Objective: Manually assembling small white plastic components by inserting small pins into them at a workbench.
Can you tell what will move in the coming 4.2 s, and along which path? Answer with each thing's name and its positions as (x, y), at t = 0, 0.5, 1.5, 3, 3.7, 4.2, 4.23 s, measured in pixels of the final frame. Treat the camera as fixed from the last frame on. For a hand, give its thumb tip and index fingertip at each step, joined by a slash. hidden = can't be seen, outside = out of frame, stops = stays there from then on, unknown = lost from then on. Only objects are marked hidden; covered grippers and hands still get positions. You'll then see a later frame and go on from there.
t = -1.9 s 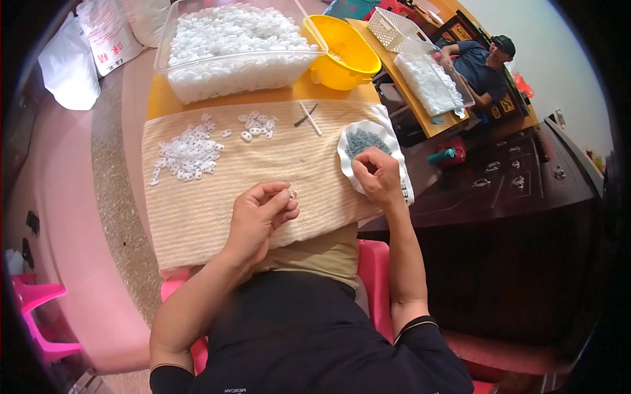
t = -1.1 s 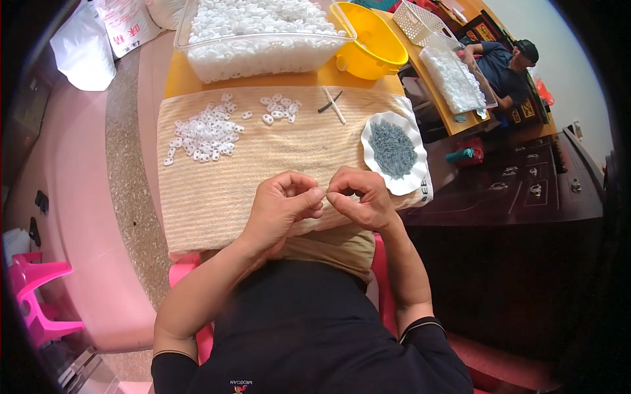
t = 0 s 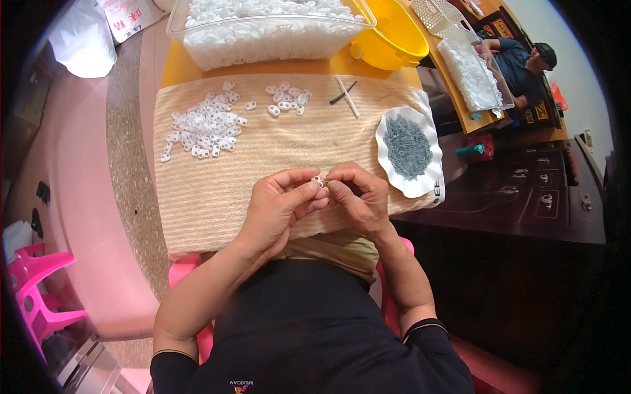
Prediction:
small white plastic insert: (318, 182) (319, 185) (322, 189) (323, 189) (311, 174) (307, 169) (308, 169)
left hand: (315, 181)/(319, 174) (315, 185)/(318, 177) (320, 191)/(323, 183) (323, 189)/(327, 183) (306, 176)/(309, 166) (304, 171)/(306, 161) (304, 172)/(306, 161)
right hand: (331, 184)/(329, 181) (328, 186)/(326, 183) (330, 189)/(325, 189) (331, 187)/(324, 190) (324, 113)/(322, 108) (312, 101)/(311, 95) (312, 101)/(312, 95)

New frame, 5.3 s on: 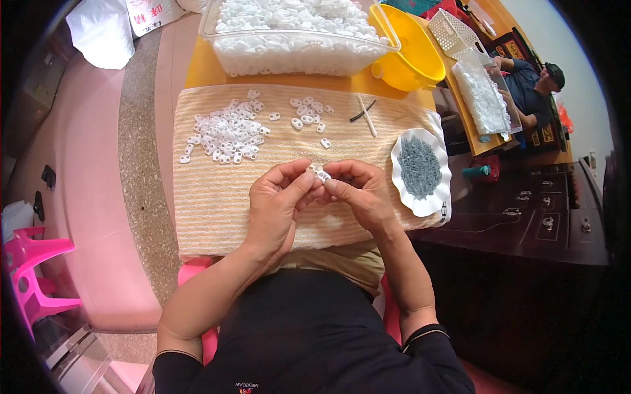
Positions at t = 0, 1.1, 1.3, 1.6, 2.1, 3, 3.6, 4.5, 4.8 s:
small white plastic insert: (313, 171) (319, 179) (322, 181) (322, 183) (324, 186) (324, 186) (323, 187) (328, 187) (328, 186)
white oval two-hole plastic shell: (323, 175) (333, 174) (334, 174) (336, 174) (335, 178) (331, 181) (330, 183) (336, 184) (337, 183)
left hand: (307, 175)/(308, 164) (315, 182)/(315, 173) (318, 183)/(319, 175) (320, 183)/(323, 177) (321, 186)/(323, 180) (320, 186)/(323, 181) (320, 187)/(323, 182) (321, 187)/(326, 180) (323, 187)/(328, 179)
right hand: (331, 182)/(324, 169) (337, 183)/(329, 168) (338, 184)/(330, 167) (338, 186)/(333, 168) (339, 190)/(331, 171) (335, 195)/(327, 177) (332, 197)/(327, 177) (336, 198)/(332, 177) (336, 198)/(334, 177)

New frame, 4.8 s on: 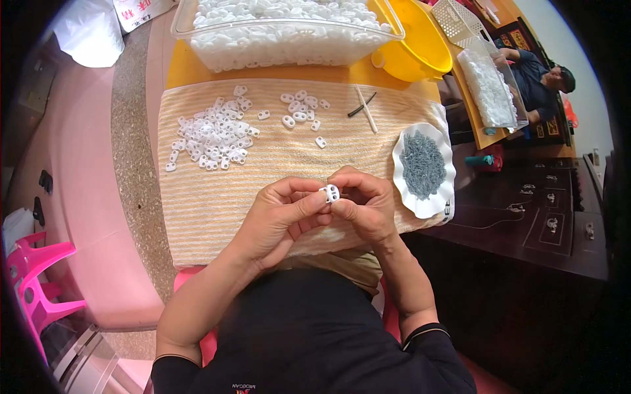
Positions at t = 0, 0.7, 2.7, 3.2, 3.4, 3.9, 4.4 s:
white oval two-hole plastic shell: (332, 193) (335, 202) (335, 209) (333, 206) (333, 204) (333, 211) (333, 212)
left hand: (318, 195)/(323, 185) (324, 202)/(328, 192) (324, 206)/(324, 202) (324, 204)/(324, 198) (322, 203)/(323, 195) (326, 212)/(320, 208) (324, 212)/(321, 208)
right hand: (332, 206)/(329, 182) (333, 215)/(333, 190) (333, 219)/(333, 198) (331, 219)/(332, 197) (330, 218)/(331, 193) (328, 223)/(331, 197) (327, 226)/(332, 198)

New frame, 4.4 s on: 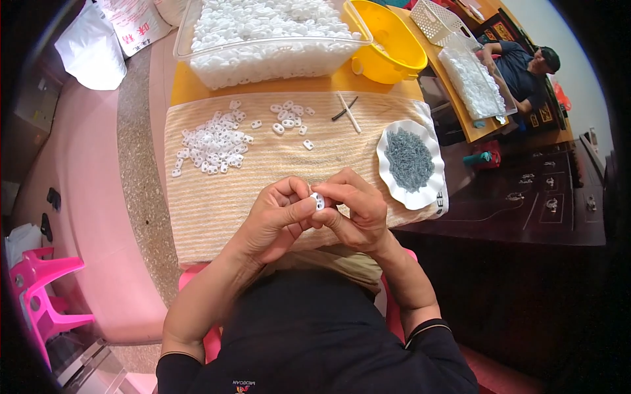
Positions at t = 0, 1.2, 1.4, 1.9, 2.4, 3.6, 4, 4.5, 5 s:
white oval two-hole plastic shell: (317, 201) (330, 184) (372, 142) hidden hidden hidden hidden hidden hidden
left hand: (309, 200)/(307, 198) (305, 194)/(304, 194) (307, 190)/(306, 191) (310, 189)/(308, 191) (302, 184)/(306, 187) (312, 189)/(321, 193) (312, 189)/(320, 194) (313, 172)/(307, 169) (308, 147)/(302, 143)
right hand: (314, 214)/(315, 187) (325, 197)/(328, 175) (371, 150)/(374, 133) (414, 54)/(423, 53) (340, 161)/(342, 155) (323, 195)/(320, 189) (322, 193)/(319, 188) (340, 174)/(338, 172) (340, 176)/(339, 173)

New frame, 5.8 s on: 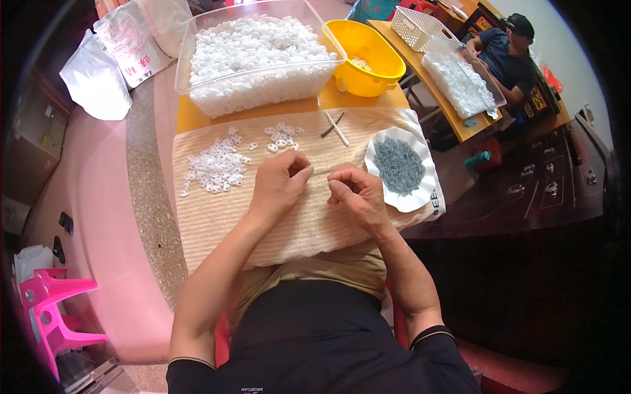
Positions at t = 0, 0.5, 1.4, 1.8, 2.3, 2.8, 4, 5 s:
left hand: (309, 171)/(306, 166) (310, 184)/(309, 182) (313, 194)/(316, 189) (313, 193)/(316, 189) (315, 196)/(318, 192) (317, 198)/(319, 194) (317, 197)/(319, 193) (309, 190)/(311, 185)
right hand: (331, 184)/(329, 182) (330, 187)/(328, 186) (326, 192)/(323, 192) (325, 193)/(322, 193) (325, 195)/(324, 198) (323, 195)/(319, 199) (325, 194)/(323, 199) (329, 185)/(324, 184)

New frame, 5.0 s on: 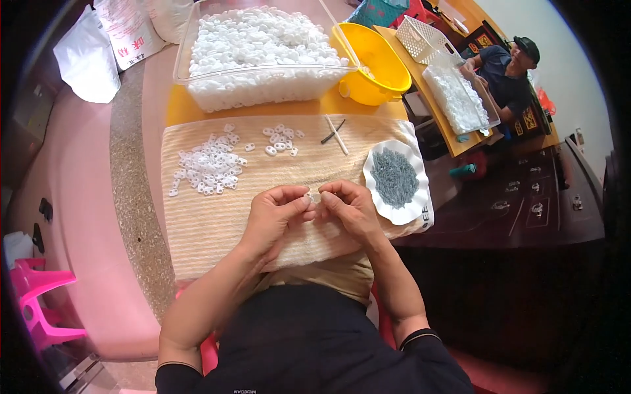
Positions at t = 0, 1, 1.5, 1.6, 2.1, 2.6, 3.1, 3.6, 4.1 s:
white oval two-hole plastic shell: hidden hidden (314, 33) (328, 55) (338, 156) (330, 179) (325, 192) (323, 195) (321, 195)
right hand: (326, 194)/(320, 192) (305, 62)/(306, 59) (320, 45)/(318, 45) (334, 59)/(329, 53) (339, 166)/(337, 148) (332, 187)/(328, 170) (328, 200)/(322, 183) stops

